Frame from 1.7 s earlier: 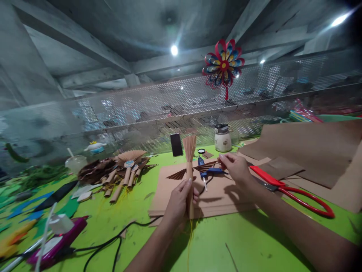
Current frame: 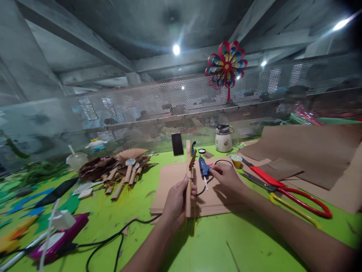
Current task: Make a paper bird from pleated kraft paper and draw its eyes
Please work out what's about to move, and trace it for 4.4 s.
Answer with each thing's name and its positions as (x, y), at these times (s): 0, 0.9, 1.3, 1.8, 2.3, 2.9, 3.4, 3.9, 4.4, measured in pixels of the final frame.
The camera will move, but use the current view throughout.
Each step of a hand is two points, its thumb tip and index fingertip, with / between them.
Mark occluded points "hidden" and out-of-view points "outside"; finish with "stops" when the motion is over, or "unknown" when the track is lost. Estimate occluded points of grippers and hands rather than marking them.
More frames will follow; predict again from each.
pleated kraft paper bird: (189, 172) (184, 175) (182, 174) (187, 175) stops
blue hot glue gun: (204, 168) (206, 164) (219, 158) (217, 166) (216, 168) (216, 168) (216, 170) (212, 170) (212, 170)
left hand: (189, 178)/(194, 182) (184, 176)/(190, 178) (181, 175)/(188, 177) (187, 178)/(194, 181) stops
right hand: (211, 170)/(210, 174) (210, 170)/(206, 166) (218, 163)/(215, 172) (215, 171)/(213, 181) (214, 175)/(217, 185) (215, 176)/(221, 187) (214, 176)/(215, 186) stops

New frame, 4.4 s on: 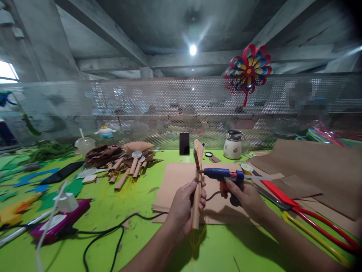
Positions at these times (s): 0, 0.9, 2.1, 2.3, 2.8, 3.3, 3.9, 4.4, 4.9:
pleated kraft paper bird: (199, 178) (200, 178) (199, 178) (197, 177) (190, 175) (192, 176) (201, 180) (209, 180) (206, 178)
blue hot glue gun: (225, 175) (227, 175) (227, 178) (227, 179) (235, 168) (205, 172) (213, 171) stops
left hand: (199, 181)/(204, 185) (199, 182)/(206, 186) (197, 181)/(205, 186) (196, 180)/(203, 184) (189, 177)/(196, 179) (193, 178)/(198, 180) (202, 181)/(207, 186) (209, 185)/(212, 193) (208, 184)/(210, 192)
right hand: (227, 180)/(224, 193) (226, 181)/(223, 192) (227, 185)/(223, 191) (227, 187)/(223, 191) (233, 171)/(231, 178) (212, 176)/(207, 170) (220, 176)/(213, 174) (222, 180)/(215, 171) (214, 188)/(213, 170)

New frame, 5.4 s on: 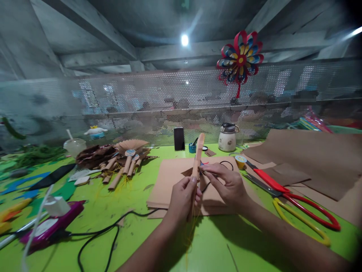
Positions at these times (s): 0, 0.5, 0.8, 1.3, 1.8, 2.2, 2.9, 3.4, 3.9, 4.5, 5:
left hand: (200, 176)/(200, 186) (199, 176)/(199, 187) (198, 178)/(199, 187) (198, 178)/(198, 188) (197, 178)/(199, 189) (198, 177)/(199, 188) (198, 176)/(198, 184) (198, 177)/(197, 181) (199, 179)/(199, 182) (204, 184)/(202, 186) (203, 184)/(202, 186)
right hand: (208, 176)/(202, 170) (205, 180)/(198, 173) (204, 180)/(198, 173) (202, 183)/(196, 175) (202, 183)/(196, 176) (203, 182)/(196, 175) (205, 180)/(200, 171) (213, 167)/(206, 164) (206, 177)/(200, 173) (208, 173)/(206, 175) (207, 174)/(205, 177)

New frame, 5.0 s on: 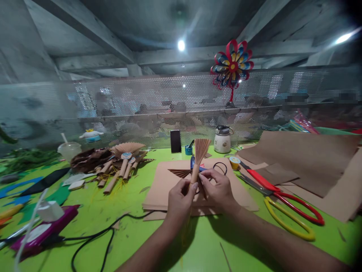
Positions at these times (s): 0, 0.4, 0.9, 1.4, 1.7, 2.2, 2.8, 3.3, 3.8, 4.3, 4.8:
pleated kraft paper bird: (195, 175) (195, 175) (194, 175) (193, 174) (189, 171) (188, 171) (187, 173) (191, 172) (191, 173) stops
left hand: (198, 184)/(196, 187) (198, 185)/(197, 188) (197, 185)/(196, 188) (197, 182)/(195, 187) (193, 179)/(191, 181) (193, 178)/(189, 179) (191, 177)/(189, 180) (193, 178)/(192, 181) (193, 179)/(193, 182) (194, 179)/(195, 183) (195, 180)/(196, 183)
right hand: (201, 176)/(200, 178) (201, 176)/(199, 179) (202, 176)/(198, 178) (202, 173)/(200, 176) (204, 167)/(201, 169) (198, 176)/(200, 183) (205, 166)/(203, 176) (201, 177)/(194, 175) (198, 179)/(195, 175) (200, 177)/(195, 180) (201, 179)/(196, 182)

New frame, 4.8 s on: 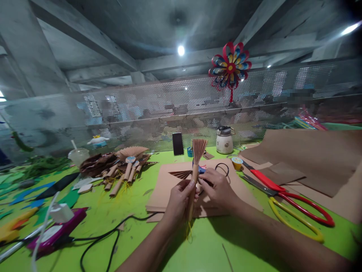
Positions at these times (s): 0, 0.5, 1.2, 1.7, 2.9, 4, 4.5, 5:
pleated kraft paper bird: (195, 175) (191, 174) (182, 170) (185, 169) (185, 170) (178, 171) (174, 165) (174, 160)
left hand: (195, 181)/(197, 185) (193, 180)/(193, 182) (184, 173)/(185, 178) (187, 174)/(188, 177) (187, 176)/(188, 176) (179, 172)/(181, 175) (174, 166)/(178, 169) (174, 159)/(176, 164)
right hand: (202, 180)/(197, 184) (203, 175)/(201, 181) (203, 175)/(203, 184) (188, 203)/(184, 201) (186, 206)/(185, 208) (202, 177)/(205, 182) (192, 203)/(184, 186) (202, 207)/(198, 209)

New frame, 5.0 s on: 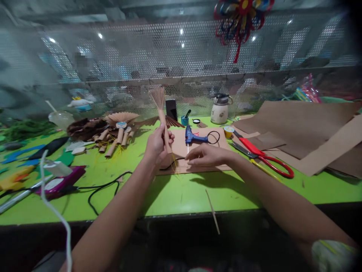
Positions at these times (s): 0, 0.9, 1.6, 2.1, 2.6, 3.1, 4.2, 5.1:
pleated kraft paper bird: (164, 125) (166, 132) (166, 132) (163, 131) (167, 131) (167, 131) stops
thin kraft paper strip: (213, 212) (237, 216) (218, 152) (238, 124) hidden hidden hidden hidden
left hand: (164, 124)/(167, 129) (167, 133)/(170, 136) (167, 133)/(169, 136) (165, 133)/(167, 136) (169, 135)/(170, 137) (170, 134)/(172, 137) stops
right hand: (190, 165)/(186, 167) (247, 219)/(242, 227) (220, 155)/(218, 158) (241, 121)/(238, 124) (233, 131)/(234, 133) (230, 133)/(232, 135) (233, 132)/(231, 136) (233, 132)/(231, 137)

